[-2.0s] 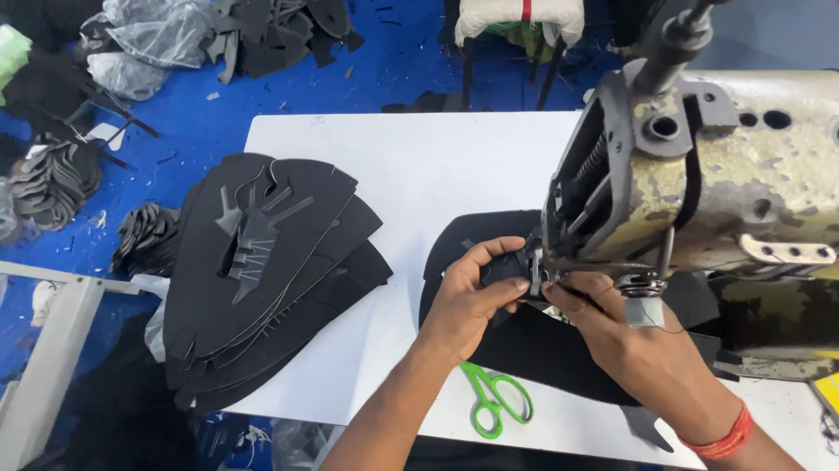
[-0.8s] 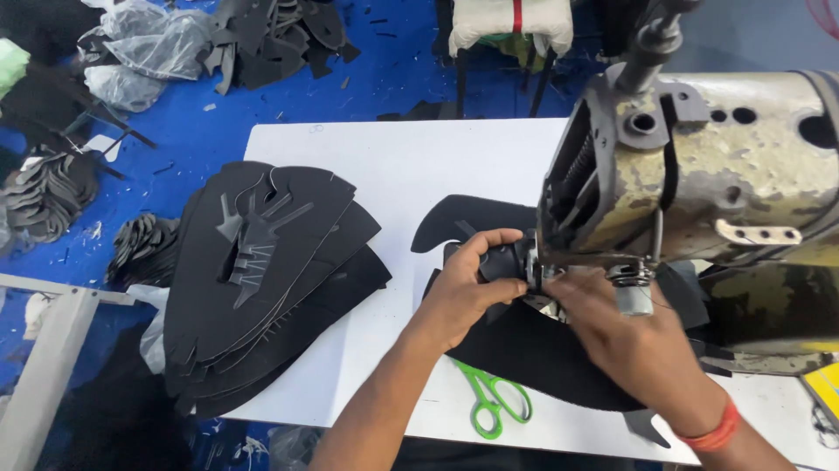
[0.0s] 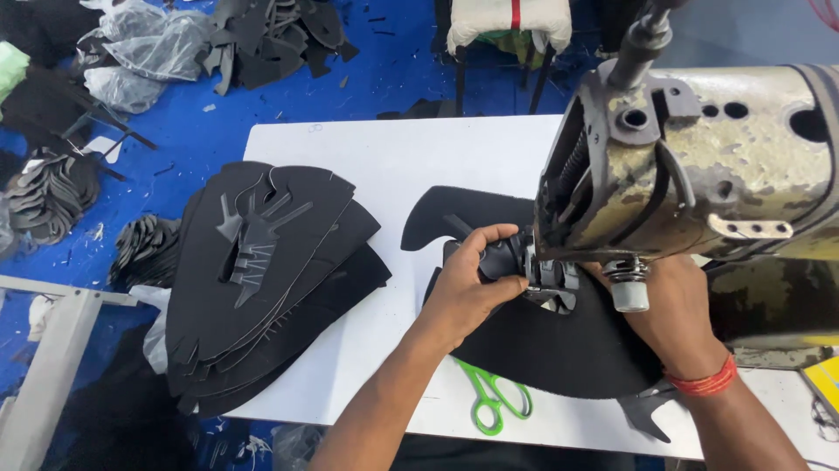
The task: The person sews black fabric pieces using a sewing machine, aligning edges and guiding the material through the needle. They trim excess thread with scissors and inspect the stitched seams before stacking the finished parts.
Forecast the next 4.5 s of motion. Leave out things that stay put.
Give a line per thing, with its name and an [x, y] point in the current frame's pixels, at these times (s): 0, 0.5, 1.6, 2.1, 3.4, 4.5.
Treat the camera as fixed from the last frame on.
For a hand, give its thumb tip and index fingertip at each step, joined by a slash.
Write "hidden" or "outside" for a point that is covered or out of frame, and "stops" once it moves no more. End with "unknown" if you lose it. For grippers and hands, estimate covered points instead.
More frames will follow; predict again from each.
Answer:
black shoe upper with grey overlay: [540, 307] [541, 309] [505, 279] [503, 275] [508, 269] [520, 311]
left hand: [525, 285]/[518, 237] [524, 286]/[525, 235] [509, 285]/[487, 251] [504, 280]/[498, 249] [511, 273]/[509, 225] [511, 297]/[503, 273]
right hand: [588, 265]/[596, 251] [589, 269]/[613, 264] [580, 305]/[537, 270] [574, 306]/[535, 268] [572, 313]/[540, 267] [566, 314]/[564, 280]

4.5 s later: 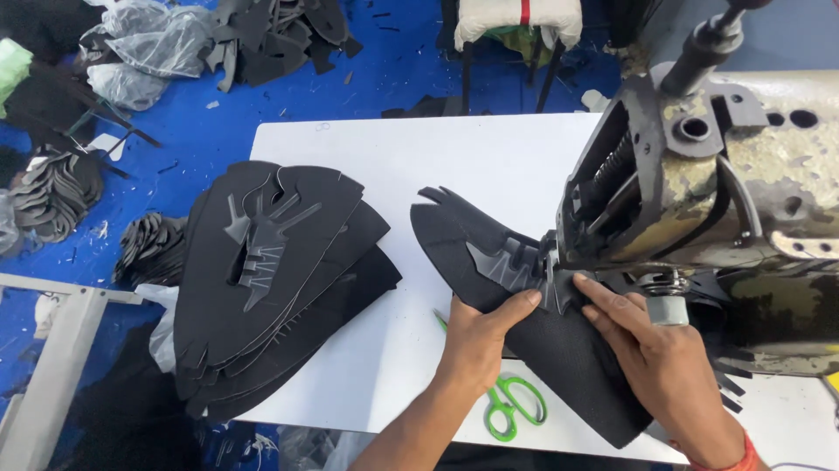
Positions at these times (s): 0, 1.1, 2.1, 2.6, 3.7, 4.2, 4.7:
black shoe upper with grey overlay: [540, 311] [539, 297] [534, 273] [528, 271] [447, 285] [508, 349] [511, 368]
left hand: [533, 298]/[523, 272] [531, 282]/[513, 251] [517, 258]/[520, 252] [485, 243]/[491, 238] [445, 340]/[457, 326] [441, 426]/[440, 390] [484, 380]/[479, 350]
right hand: [588, 315]/[585, 280] [594, 296]/[589, 265] [602, 276]/[601, 253] [614, 275]/[620, 263] [543, 388]/[534, 372] [532, 370]/[527, 332] [542, 383]/[536, 344]

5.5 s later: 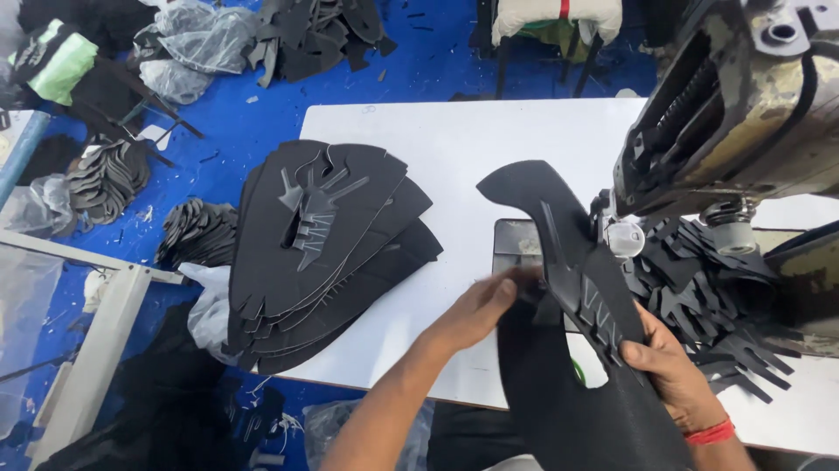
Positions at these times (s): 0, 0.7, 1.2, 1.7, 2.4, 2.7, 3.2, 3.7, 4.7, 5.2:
black shoe upper with grey overlay: [583, 327] [550, 328] [567, 330] [570, 330] [563, 343] [566, 340] [571, 338] [570, 328] stops
left hand: [515, 286]/[537, 273] [499, 285]/[499, 292] [547, 302]/[526, 298] [559, 316]/[528, 293] [538, 327]/[515, 319] [532, 315]/[516, 323] [533, 312]/[520, 323] [532, 310]/[521, 319] [568, 343]/[558, 337] [572, 352]/[564, 342]
right hand: [622, 346]/[601, 296] [590, 354]/[597, 305] [619, 380]/[629, 334] [626, 421]/[640, 365] [634, 415]/[641, 360] [647, 402]/[653, 360] [649, 408]/[657, 363] [646, 405]/[650, 369] [612, 425]/[619, 390] [620, 411]/[627, 375]

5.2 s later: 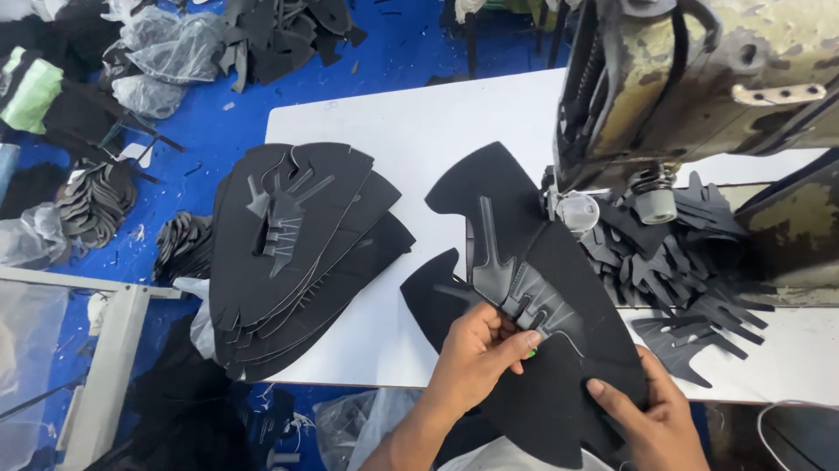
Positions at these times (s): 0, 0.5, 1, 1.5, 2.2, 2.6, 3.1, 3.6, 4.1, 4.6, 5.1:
black shoe upper with grey overlay: [537, 311] [526, 311] [588, 295] [617, 305] [571, 319] [570, 320] [568, 321] [558, 318] [551, 317] [548, 314] [546, 309]
left hand: [534, 337]/[528, 328] [524, 339]/[518, 321] [543, 301]/[518, 262] [525, 252]/[491, 215] [517, 306]/[520, 296] [533, 312]/[530, 294] [541, 320]/[533, 297] [537, 320]/[525, 297] [531, 317]/[527, 295] [516, 311]/[524, 295] [516, 310]/[523, 298]
right hand: [596, 388]/[602, 351] [583, 378]/[593, 339] [694, 304]/[713, 271] [711, 272]/[701, 243] [664, 310]/[659, 289] [671, 325]/[669, 308] [672, 342]/[671, 323] [656, 349]/[656, 331] [647, 355]/[646, 332] [638, 355]/[638, 331] [635, 355]/[634, 332]

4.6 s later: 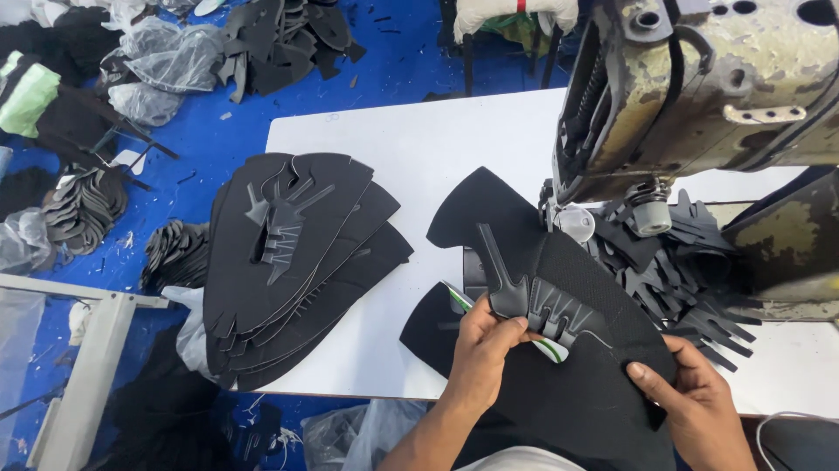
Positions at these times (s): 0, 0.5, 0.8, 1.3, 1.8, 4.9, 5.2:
black shoe upper with grey overlay: [551, 324] [548, 319] [550, 319] [540, 295] [536, 294] [575, 304] [584, 303]
black shoe upper with grey overlay: [281, 238] [281, 238] [281, 238] [281, 238] [281, 238] [430, 214] [444, 222]
left hand: [521, 321]/[529, 305] [520, 319]/[528, 308] [511, 310]/[520, 302] [454, 367]/[455, 362] [458, 359]/[456, 352] [409, 248]/[405, 209] [423, 259]/[422, 218]
right hand: [638, 368]/[638, 344] [635, 367]/[633, 345] [636, 366]/[636, 344] [617, 375]/[624, 353] [659, 366]/[631, 365] [652, 356]/[644, 368] [657, 356]/[649, 361]

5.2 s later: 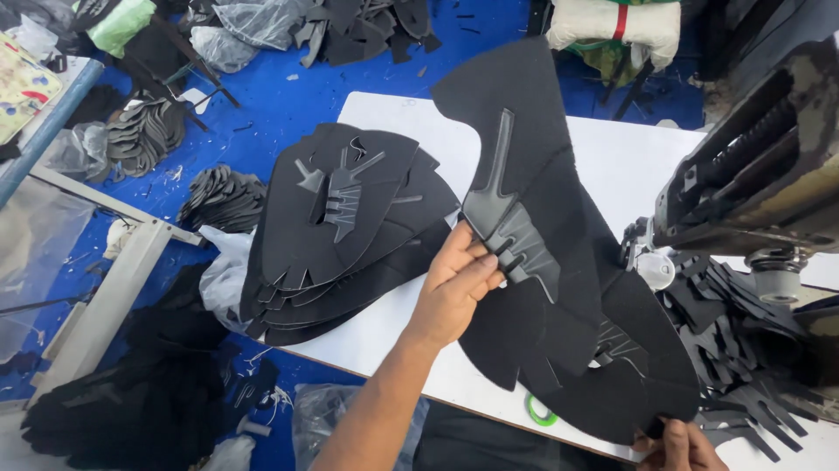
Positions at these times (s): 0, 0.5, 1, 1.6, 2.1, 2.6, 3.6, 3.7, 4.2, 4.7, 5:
black shoe upper with grey overlay: [612, 345] [622, 349] [622, 349] [624, 351] [660, 364] stops
black shoe upper with grey overlay: [524, 229] [538, 247] [537, 250] [534, 254] [529, 259] [530, 263] [532, 264] stops
left hand: [491, 260]/[499, 219] [499, 282]/[505, 238] [500, 286]/[507, 244] [505, 297]/[506, 246] [514, 296]/[511, 270] [516, 297]/[514, 273] [516, 301]/[514, 269] stops

